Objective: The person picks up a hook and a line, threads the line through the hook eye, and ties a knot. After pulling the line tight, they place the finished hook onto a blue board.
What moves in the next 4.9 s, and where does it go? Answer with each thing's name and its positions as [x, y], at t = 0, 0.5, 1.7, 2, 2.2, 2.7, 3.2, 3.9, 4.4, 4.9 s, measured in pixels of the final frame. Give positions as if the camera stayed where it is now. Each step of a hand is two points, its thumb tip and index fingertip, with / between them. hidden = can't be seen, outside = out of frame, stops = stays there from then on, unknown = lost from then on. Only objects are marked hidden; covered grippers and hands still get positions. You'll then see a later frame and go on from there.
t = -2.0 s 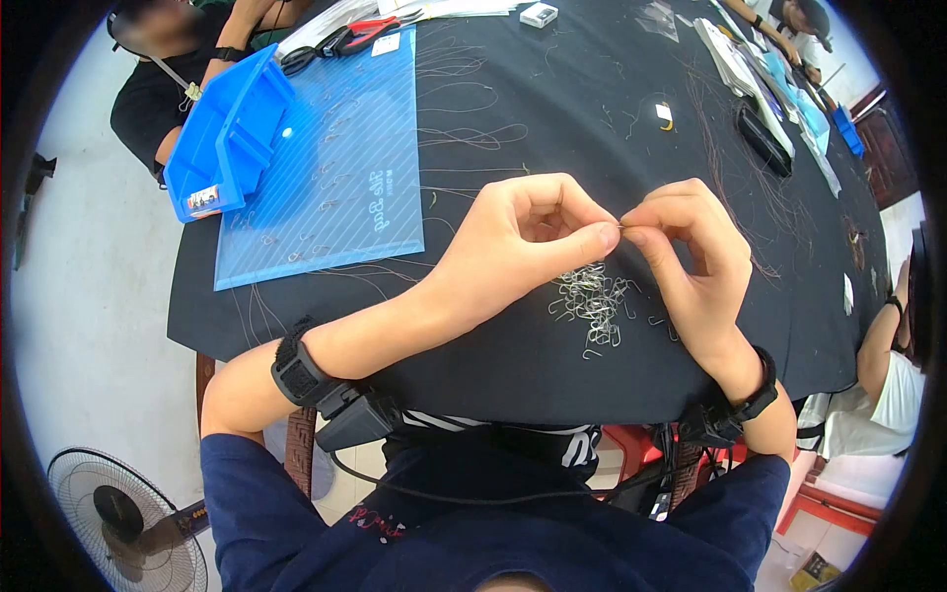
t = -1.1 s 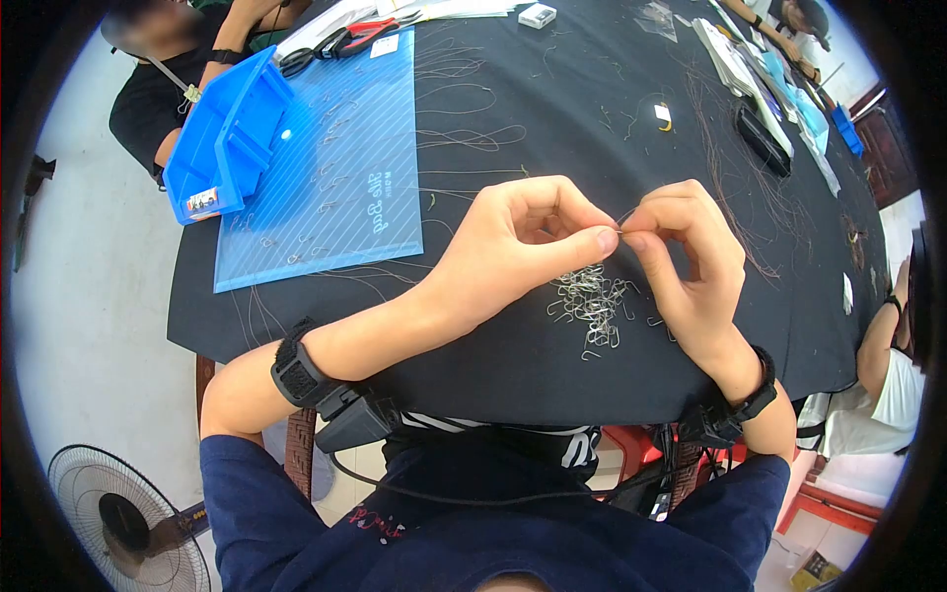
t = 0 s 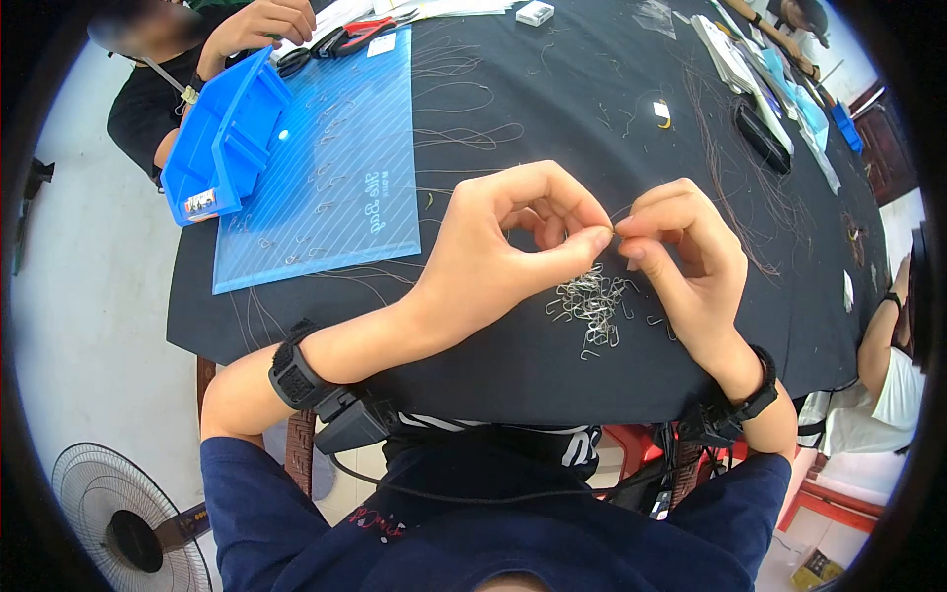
small metal fishing hook: [613, 229] [611, 227] [612, 229] [628, 259] [633, 276] [633, 286] hidden hidden [621, 269] [621, 276]
thin brown fishing line: [621, 213] [619, 213] [657, 216] [665, 219] [639, 283] [637, 278] [664, 223] [665, 263] [633, 244] [626, 261]
left hand: [594, 240]/[592, 231] [596, 238]/[590, 225] [581, 232]/[580, 212] [593, 262]/[595, 240] [599, 281]/[603, 256] [598, 294]/[603, 272] [593, 425]/[601, 421] [593, 397]/[595, 388] [582, 261]/[601, 253] [581, 270]/[596, 266]
right hand: [620, 246]/[626, 224] [623, 243]/[624, 221] [611, 312]/[551, 210] [662, 232]/[560, 197] [668, 226]/[560, 197] [693, 177]/[602, 142] [766, 127]/[738, 97] [735, 155]/[696, 87] [654, 260]/[667, 221] [642, 284]/[660, 257]

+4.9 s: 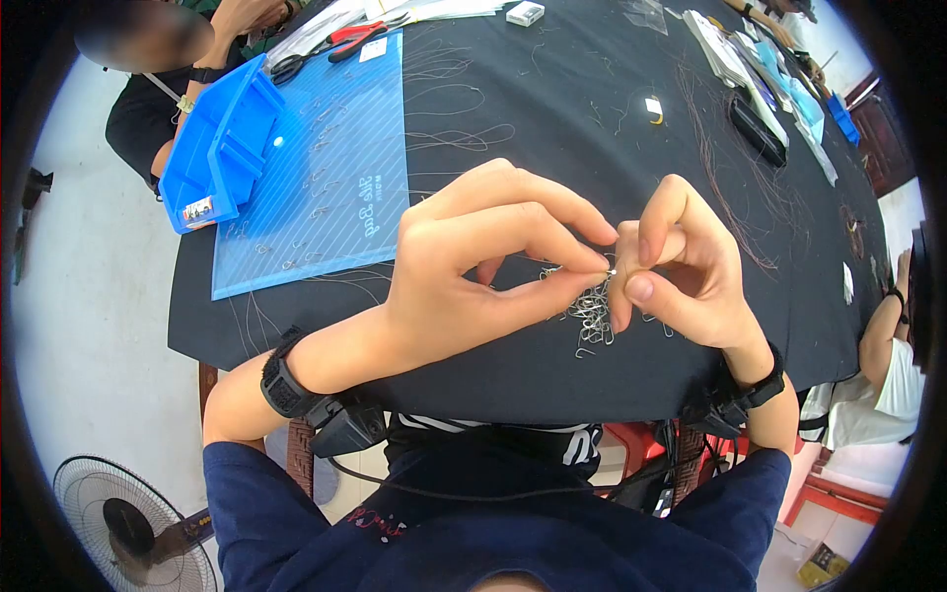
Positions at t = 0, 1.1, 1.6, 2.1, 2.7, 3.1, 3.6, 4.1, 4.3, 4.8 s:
small metal fishing hook: [610, 272] [611, 276] [588, 216] [590, 230] [616, 277] [593, 226] [603, 275] [619, 290] [602, 252] [609, 288]
thin brown fishing line: [614, 258] [612, 267] [586, 245] [611, 243] [617, 269] [587, 249] [613, 268] [616, 281] [593, 270] [614, 283]
left hand: [570, 268]/[583, 263] [569, 281]/[576, 273] [555, 225]/[559, 219] [567, 244]/[570, 234] [578, 281]/[576, 273] [565, 237]/[568, 232] [571, 279]/[579, 278] [575, 299]/[583, 295] [563, 264]/[570, 256] [576, 292]/[580, 295]
right hand: [631, 280]/[649, 253] [601, 255]/[594, 249] [593, 281]/[592, 276] [638, 255]/[638, 249] [604, 249]/[605, 248] [586, 287]/[587, 303] [635, 240]/[623, 256] [599, 274]/[594, 286] [589, 292]/[588, 304] [621, 261]/[615, 268]

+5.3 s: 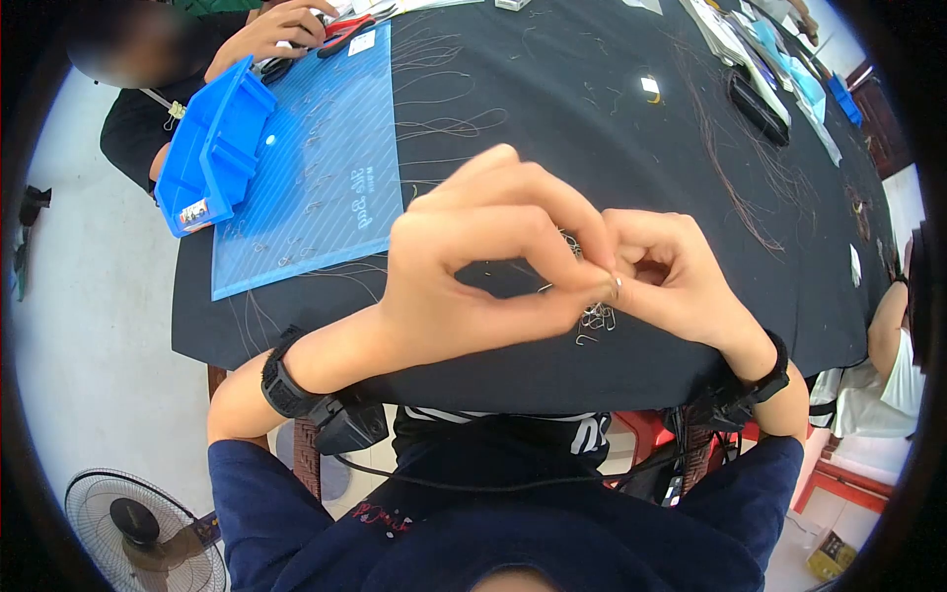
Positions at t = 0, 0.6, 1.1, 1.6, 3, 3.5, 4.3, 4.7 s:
small metal fishing hook: [616, 284] [589, 227] [624, 295] [595, 212] [609, 252] [631, 289] [612, 256] [632, 282]
thin brown fishing line: [614, 275] [592, 259] [622, 266] [587, 240] [605, 268] [630, 270] [614, 267] [630, 267]
left hand: [571, 290]/[576, 286] [548, 239]/[559, 237] [586, 298]/[589, 297] [551, 224]/[561, 218] [577, 256]/[581, 255] [596, 287]/[599, 283] [580, 252]/[583, 252] [590, 276]/[589, 275]
right hand: [587, 276]/[591, 286] [596, 299]/[601, 304] [613, 225]/[606, 225] [586, 281]/[592, 284] [610, 271]/[612, 272] [611, 232]/[612, 234] [624, 258]/[624, 264] [605, 240]/[599, 246]

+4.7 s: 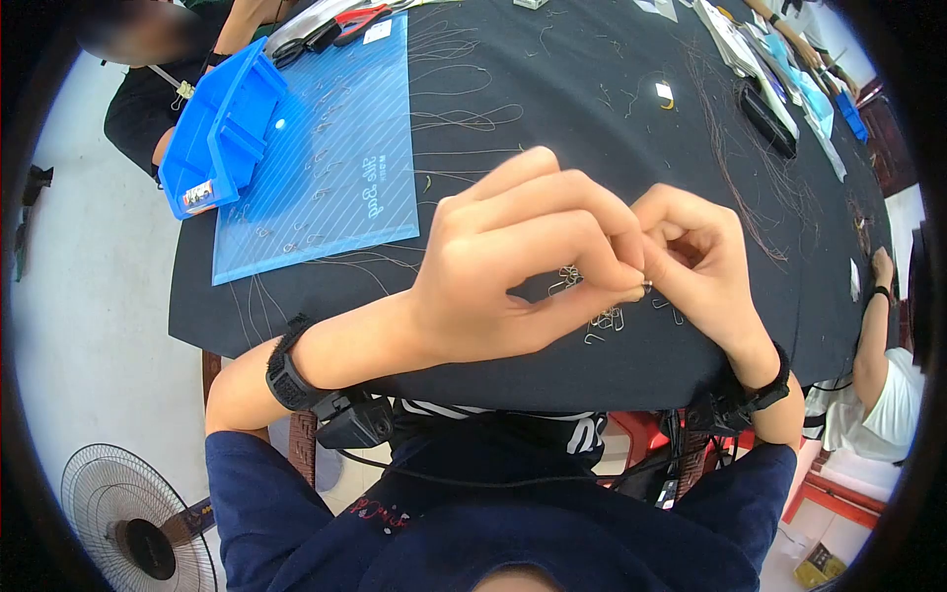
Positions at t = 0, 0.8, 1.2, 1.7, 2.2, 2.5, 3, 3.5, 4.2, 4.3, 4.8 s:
small metal fishing hook: [647, 284] [626, 264] [636, 282] [611, 226] [621, 281] [632, 295] [616, 228] [618, 246] [630, 284] [625, 282] [460, 53]
thin brown fishing line: [644, 269] [632, 261] [635, 267] [605, 254] [624, 262] [631, 268] [604, 253] [617, 266] [626, 273] [623, 268] [533, 139]
left hand: [604, 276]/[606, 274] [591, 259]/[596, 257] [596, 271]/[603, 269] [571, 224]/[577, 219] [593, 272]/[594, 263] [598, 287]/[604, 278] [570, 220]/[577, 215] [581, 238]/[590, 232] [603, 276]/[605, 264] [600, 269]/[595, 248] [447, 60]/[462, 50]
right hand: [619, 242]/[613, 247] [640, 243]/[640, 251] [616, 249]/[614, 255] [599, 287]/[603, 298] [633, 232]/[628, 235] [627, 233]/[627, 234] [601, 279]/[603, 284] [627, 268]/[621, 271] [595, 260]/[591, 254] [587, 271]/[586, 266] [608, 223]/[581, 195]

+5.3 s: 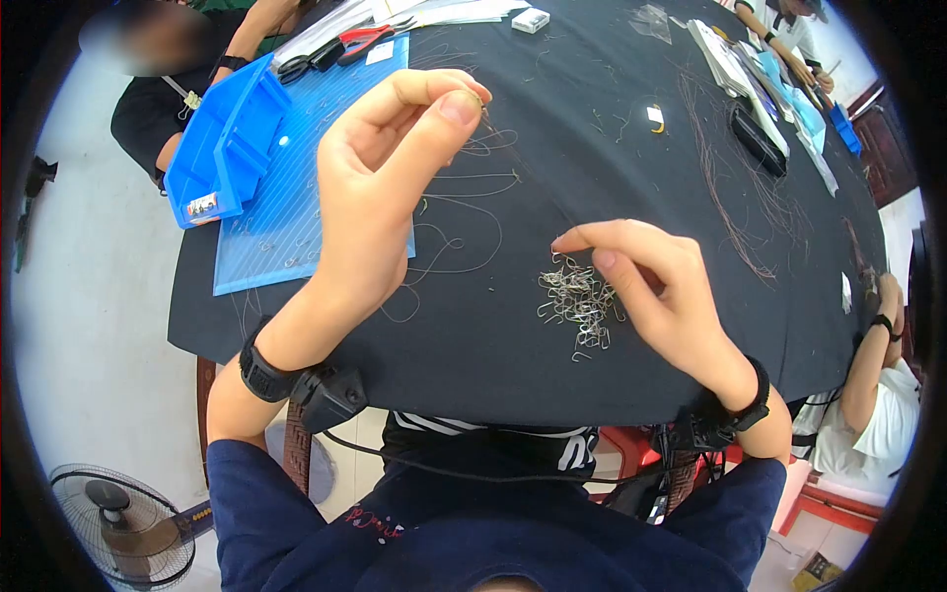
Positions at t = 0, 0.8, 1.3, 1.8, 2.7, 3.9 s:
small metal fishing hook: [484, 110] [542, 169] [573, 202] [570, 202] [581, 226] [561, 204]
thin brown fishing line: [530, 178] [577, 202] [586, 205] [585, 205] [607, 202] [601, 190]
left hand: [466, 107]/[478, 95] [524, 168]/[524, 170] [561, 188]/[548, 209] [558, 184]/[546, 202] [573, 218]/[564, 223] [549, 196]/[545, 198]
right hand: [600, 255]/[571, 241] [628, 237]/[587, 242] [643, 216]/[602, 215] [645, 212]/[605, 210] [639, 185]/[641, 195] [652, 185]/[636, 171]

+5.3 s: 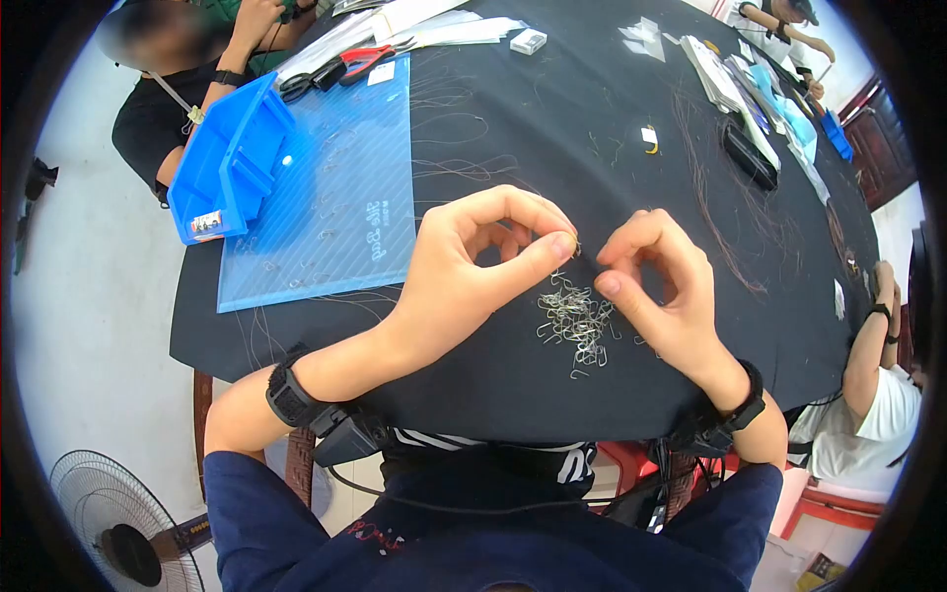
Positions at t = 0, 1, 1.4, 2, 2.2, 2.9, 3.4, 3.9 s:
small metal fishing hook: [577, 249] [596, 270] [525, 158] [419, 84] [415, 82] [408, 73] [554, 192] [591, 311]
thin brown fishing line: [590, 262] [602, 272] [593, 172] [588, 85] [591, 82] [596, 76] [623, 218] [600, 272]
left hand: [560, 248]/[559, 243] [569, 270]/[571, 260] [518, 163]/[517, 158] [413, 88]/[414, 82] [409, 86]/[408, 78] [402, 82]/[401, 75] [535, 195]/[536, 180] [570, 322]/[563, 299]
right hand: [592, 279]/[602, 255] [602, 278]/[610, 269] [666, 198]/[664, 185] [741, 133]/[743, 125] [752, 135]/[756, 129] [771, 139]/[773, 135] [722, 148]/[718, 137] [614, 317]/[616, 304]

